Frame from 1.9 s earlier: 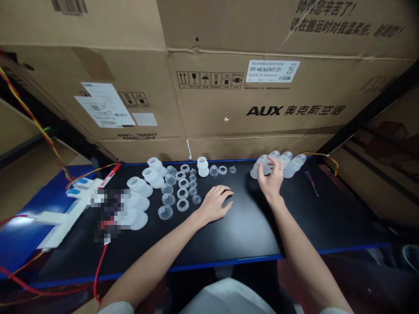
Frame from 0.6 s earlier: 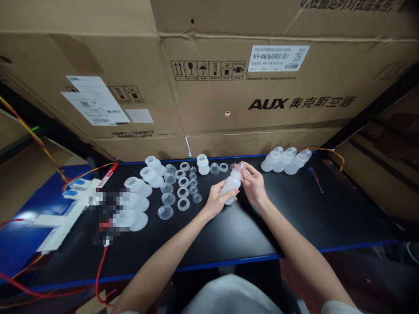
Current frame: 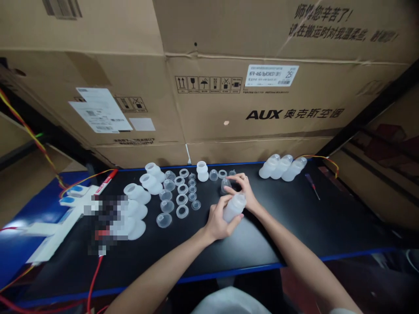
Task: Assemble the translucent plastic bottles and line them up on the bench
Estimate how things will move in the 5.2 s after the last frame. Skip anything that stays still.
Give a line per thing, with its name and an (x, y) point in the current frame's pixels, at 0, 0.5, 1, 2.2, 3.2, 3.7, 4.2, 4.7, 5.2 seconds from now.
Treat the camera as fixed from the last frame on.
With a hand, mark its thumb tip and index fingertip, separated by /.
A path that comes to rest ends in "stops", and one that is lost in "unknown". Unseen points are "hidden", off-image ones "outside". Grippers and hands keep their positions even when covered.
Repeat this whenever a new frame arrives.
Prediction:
translucent plastic baby bottle: (234, 208) (229, 199) (230, 201) (228, 198) (226, 198) (227, 202) (231, 203) (231, 210) (201, 182)
clear dome cap: (226, 185) (217, 183) stops
translucent screw ring: (240, 201) (235, 191) (239, 194) (235, 191) (234, 186) (234, 189) (236, 193) (252, 182) (231, 190)
left hand: (242, 215)/(235, 198) (237, 205)/(229, 192) (239, 208)/(232, 195) (237, 205)/(231, 193) (232, 200)/(233, 196) (226, 193)/(241, 200) (242, 211)/(236, 199) (239, 212)/(237, 209) (210, 184)/(202, 175)
right hand: (225, 186)/(227, 178) (242, 176)/(236, 183) (235, 184)/(243, 195) (236, 182)/(237, 179) (239, 190)/(230, 179) (242, 189)/(231, 179) (245, 188)/(235, 174) (255, 184)/(250, 167) (229, 193)/(224, 191)

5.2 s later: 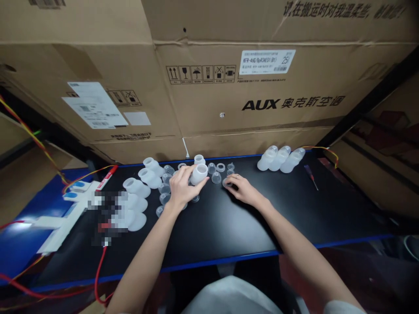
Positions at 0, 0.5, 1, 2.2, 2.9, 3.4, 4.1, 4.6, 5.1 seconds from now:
translucent plastic baby bottle: (267, 159) (267, 159) (267, 159) (268, 159) (231, 179) (233, 209) (230, 203) (226, 201) (221, 201)
clear dome cap: hidden hidden hidden (275, 152) (239, 161) (256, 156) (208, 185) stops
translucent screw ring: (228, 182) (224, 179) (225, 180) (221, 172) stops
translucent screw ring: hidden hidden hidden hidden hidden (242, 196) (236, 197) (233, 192) (232, 189)
clear silicone nipple: hidden hidden hidden hidden hidden (248, 190) (242, 188) (239, 187) (238, 184)
left hand: (207, 178)/(199, 169) (205, 178)/(197, 169) (204, 177)/(197, 166) (223, 195)/(225, 193) (228, 197)/(222, 178) (233, 210)/(239, 199) (234, 217)/(236, 200) (233, 209)/(235, 196) (218, 202)/(235, 203)
right hand: (226, 186)/(222, 185) (224, 185)/(223, 185) (222, 187)/(229, 194) (266, 158)/(279, 149) (235, 176)/(239, 165) (258, 159)/(245, 160) (223, 183)/(221, 174) (231, 188)/(234, 187) (240, 190)/(233, 178)

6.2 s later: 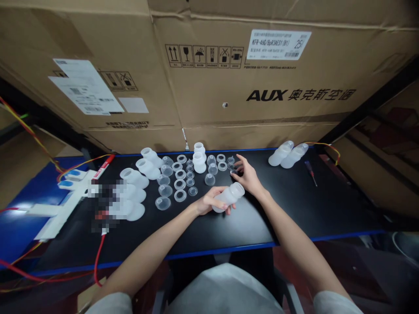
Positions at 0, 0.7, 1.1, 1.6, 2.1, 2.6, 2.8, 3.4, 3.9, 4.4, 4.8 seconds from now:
translucent plastic baby bottle: (227, 198) (226, 194) (225, 188) (226, 196) (225, 190) (197, 173) (196, 175) (198, 167) stops
translucent plastic baby bottle: (281, 154) (281, 154) (281, 154) (281, 154) (281, 154) (281, 154) (281, 154) (282, 153) (249, 166) (226, 180) (233, 198)
clear dome cap: hidden hidden hidden hidden hidden hidden hidden (287, 146) (255, 158) (232, 177) (221, 180)
translucent screw ring: (238, 190) (232, 182) (233, 177) (259, 157) (229, 171) (224, 170) stops
left hand: (226, 208)/(235, 198) (230, 196)/(233, 192) (225, 190)/(230, 189) (227, 199)/(225, 201) (230, 198)/(228, 189) (200, 179)/(198, 168) (198, 180)/(196, 169) (200, 173)/(194, 162) (214, 180)/(205, 161) (227, 189)/(225, 177) (235, 207)/(235, 191)
right hand: (233, 174)/(235, 155) (236, 178)/(233, 176) (236, 180)/(231, 172) (258, 162)/(258, 152) (231, 175)/(231, 173) (227, 175)/(225, 172) (232, 171)/(229, 166) (274, 152)/(294, 142) (252, 159)/(256, 152) (240, 180)/(240, 170) (228, 178)/(223, 170)

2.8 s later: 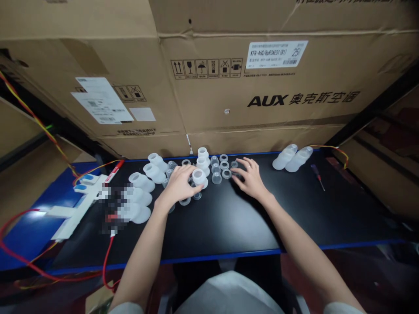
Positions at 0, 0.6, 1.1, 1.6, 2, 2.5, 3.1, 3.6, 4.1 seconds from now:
translucent plastic baby bottle: (200, 179) (201, 171) stops
translucent plastic baby bottle: (285, 157) (285, 157) (251, 170) (228, 183) (236, 201) (240, 208) (239, 208) (239, 207) (237, 195)
clear dome cap: hidden (291, 150) (258, 162) (235, 180) (224, 184) (231, 181) (237, 178) (237, 175) hidden
translucent screw ring: hidden hidden hidden hidden (238, 201) (245, 206) (244, 205) (244, 204) (239, 191)
clear silicone nipple: hidden hidden hidden hidden (239, 199) (247, 204) (246, 202) (247, 201) (240, 188)
left hand: (202, 184)/(200, 174) (203, 177)/(198, 166) (217, 184)/(208, 165) (230, 193)/(228, 181) (238, 211)/(238, 195) (242, 223)/(242, 204) (242, 222)/(240, 204) (242, 222)/(240, 204) (239, 209)/(235, 195)
right hand: (235, 175)/(232, 170) (278, 156)/(298, 145) (255, 163)/(259, 156) (243, 183)/(242, 173) (232, 182)/(227, 174) (229, 185)/(228, 181) (238, 180)/(240, 176) (234, 173)/(235, 170) (235, 168)/(236, 163)

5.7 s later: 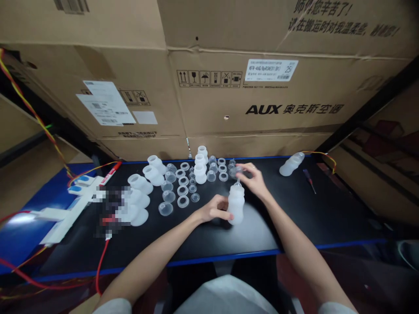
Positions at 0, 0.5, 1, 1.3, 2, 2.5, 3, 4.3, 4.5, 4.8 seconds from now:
translucent plastic baby bottle: (236, 205) (235, 201) (235, 199) (243, 211) (241, 205) (233, 195) (226, 190) (189, 177) (194, 184) (199, 185)
clear dome cap: (234, 172) (214, 184) stops
translucent screw ring: (237, 191) (237, 187) (240, 185) (249, 202) (245, 197) (239, 188) (235, 182) (226, 184) stops
clear silicone nipple: (238, 183) (239, 180) (241, 178) (247, 171) (235, 176) hidden hidden hidden hidden hidden
left hand: (235, 220)/(237, 215) (233, 212)/(235, 207) (234, 206)/(233, 208) (243, 227)/(238, 219) (242, 222)/(240, 210) (236, 206)/(230, 193) (225, 201)/(220, 189) (195, 186)/(195, 175) (197, 189)/(191, 184) (203, 191)/(194, 189)
right hand: (240, 173)/(240, 167) (235, 174)/(230, 178) (240, 173)/(237, 180) (247, 166)/(243, 167) (235, 179)/(234, 169) (238, 182)/(235, 180) (234, 188)/(232, 180) (225, 188)/(228, 182) (225, 188)/(228, 182) (230, 181)/(232, 169)

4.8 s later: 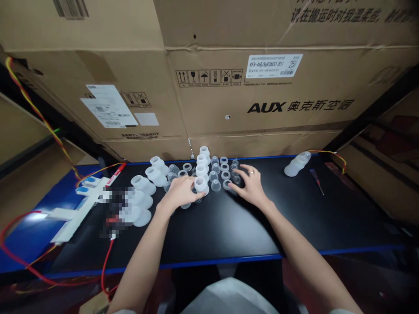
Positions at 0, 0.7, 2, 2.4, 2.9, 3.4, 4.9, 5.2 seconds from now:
translucent plastic baby bottle: (297, 164) (298, 163) (230, 197) (238, 213) (247, 231) (240, 211) (234, 216) (237, 221)
clear dome cap: (306, 156) (306, 157) (235, 176) (271, 160) (219, 196) stops
screw ring with clear nipple: hidden hidden (234, 182) (247, 201) (256, 230) (246, 201) (251, 200) (285, 165)
left hand: (205, 192)/(196, 190) (209, 194)/(195, 185) (231, 197)/(232, 202) (241, 218)/(235, 214) (248, 243)/(248, 227) (246, 222)/(232, 219) (233, 213)/(239, 224) (234, 221)/(240, 228)
right hand: (232, 181)/(235, 170) (289, 162)/(313, 156) (237, 174)/(230, 177) (266, 157)/(262, 160) (220, 202)/(219, 191) (242, 190)/(239, 193) (251, 210)/(245, 197) (282, 174)/(284, 157)

